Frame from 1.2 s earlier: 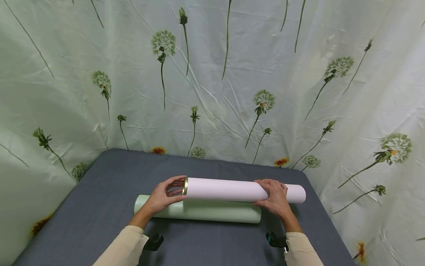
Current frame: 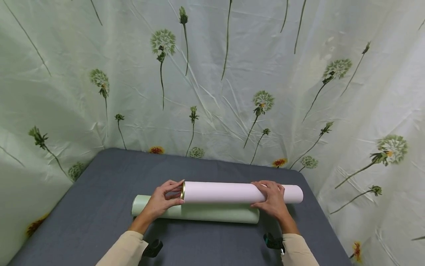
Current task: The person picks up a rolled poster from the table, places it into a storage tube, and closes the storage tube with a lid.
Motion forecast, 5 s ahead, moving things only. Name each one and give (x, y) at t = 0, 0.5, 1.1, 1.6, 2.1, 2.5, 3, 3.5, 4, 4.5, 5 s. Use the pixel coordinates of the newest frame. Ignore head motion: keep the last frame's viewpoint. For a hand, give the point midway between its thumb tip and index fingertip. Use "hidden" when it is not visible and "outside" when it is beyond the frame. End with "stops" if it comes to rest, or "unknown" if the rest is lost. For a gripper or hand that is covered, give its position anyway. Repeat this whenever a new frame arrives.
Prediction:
pink storage tube: (242, 193) (242, 194) (243, 194) (244, 196) (243, 196) (243, 197) (243, 198) (244, 200) (241, 198) (236, 203) (220, 213)
left hand: (182, 191) (179, 190) (180, 191) (182, 191) (180, 191) (180, 193) (182, 195) (193, 199) (202, 199) (195, 202) (176, 216)
right hand: (251, 197) (250, 199) (250, 199) (251, 199) (250, 201) (249, 201) (249, 202) (249, 204) (245, 202) (238, 207) (224, 218)

